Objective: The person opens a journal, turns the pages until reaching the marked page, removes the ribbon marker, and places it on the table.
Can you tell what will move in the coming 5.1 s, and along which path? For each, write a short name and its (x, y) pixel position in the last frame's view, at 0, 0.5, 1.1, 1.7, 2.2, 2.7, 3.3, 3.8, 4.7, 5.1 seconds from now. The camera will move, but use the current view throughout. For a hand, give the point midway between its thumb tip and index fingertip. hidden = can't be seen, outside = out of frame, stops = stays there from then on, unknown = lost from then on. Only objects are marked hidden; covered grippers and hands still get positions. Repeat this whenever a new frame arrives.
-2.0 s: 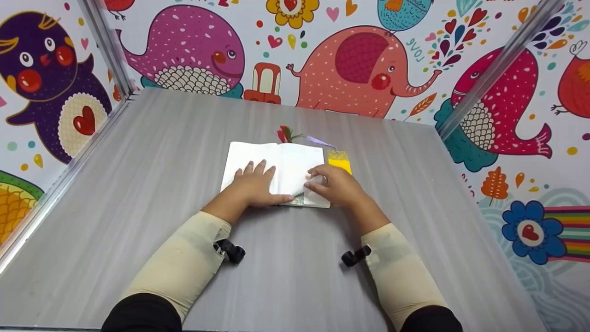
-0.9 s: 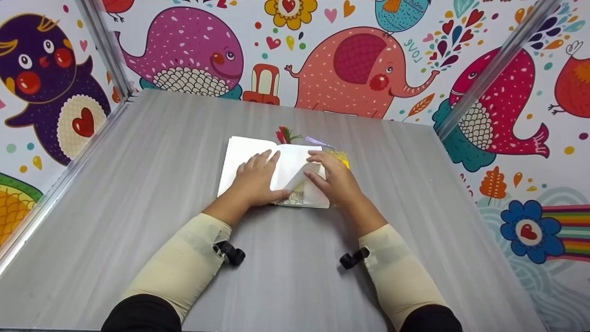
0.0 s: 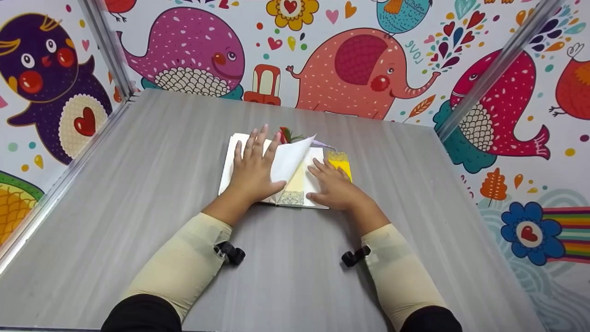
cream bookmark with green tassel: (295, 182) (295, 182) (295, 182) (295, 182) (295, 182) (287, 175) (298, 175) (307, 176) (313, 177) (313, 175)
left hand: (282, 163) (283, 162) (275, 166) (271, 177) (271, 178) unknown

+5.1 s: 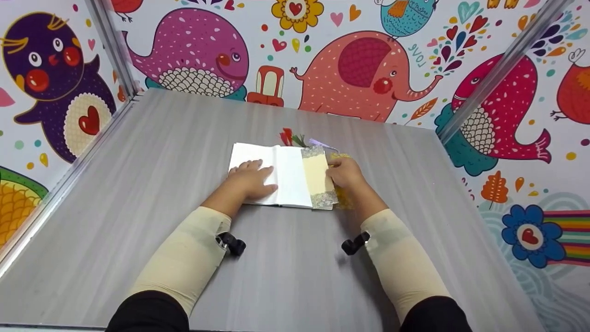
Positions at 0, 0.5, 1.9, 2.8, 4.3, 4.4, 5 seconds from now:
cream bookmark with green tassel: (318, 176) (339, 161) (368, 181) stops
right hand: (327, 172) (349, 160) (376, 180) (357, 168) (300, 189) unknown

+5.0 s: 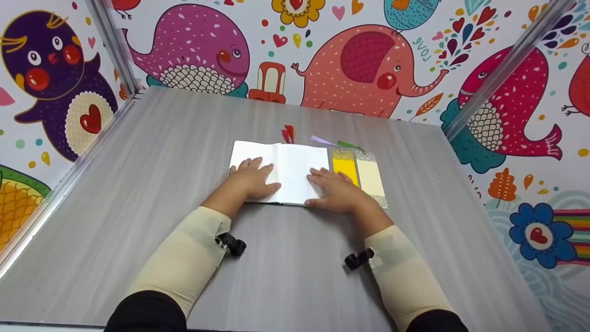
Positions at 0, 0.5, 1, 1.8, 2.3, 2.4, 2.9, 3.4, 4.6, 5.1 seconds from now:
right hand: (305, 193) (308, 193) (308, 182) (310, 170) (313, 168) (312, 171) (311, 183) (311, 188) (310, 184) (287, 178)

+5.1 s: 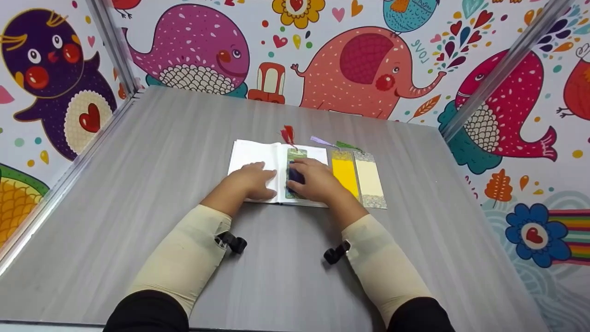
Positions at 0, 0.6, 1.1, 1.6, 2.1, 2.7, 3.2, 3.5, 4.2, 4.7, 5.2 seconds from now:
navy blue bookmark with pink tassel: (296, 175) (302, 175) (312, 176) (315, 176) (319, 176) (335, 168) (368, 165) (380, 165) (395, 177) (391, 182) (390, 185)
right hand: (287, 178) (292, 180) (303, 180) (313, 170) (324, 167) (344, 160) (376, 160) (391, 161) (406, 174) (400, 176) (389, 168)

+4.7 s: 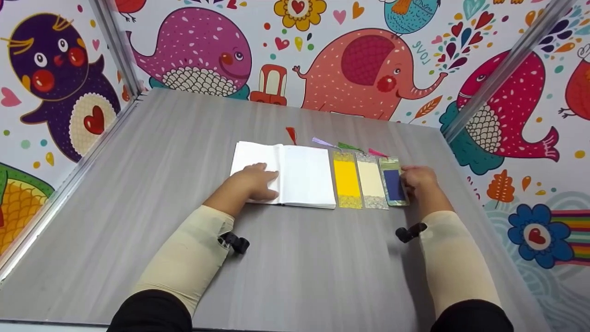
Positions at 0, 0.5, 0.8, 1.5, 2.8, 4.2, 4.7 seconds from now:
right hand: (402, 177) (390, 168) (374, 164) (333, 157) (303, 195) (303, 173) (308, 176)

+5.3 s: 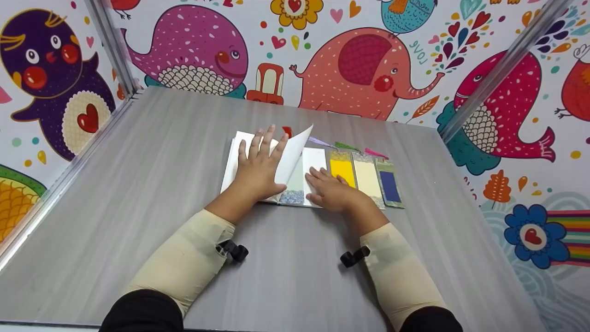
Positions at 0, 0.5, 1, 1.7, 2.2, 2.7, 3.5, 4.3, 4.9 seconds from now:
pale green bookmark with red tassel: (295, 180) (295, 180) (295, 180) (295, 180) (295, 180) (288, 172) (302, 175) (311, 177) (313, 177)
left hand: (287, 165) (283, 166) (279, 176) (276, 182) stops

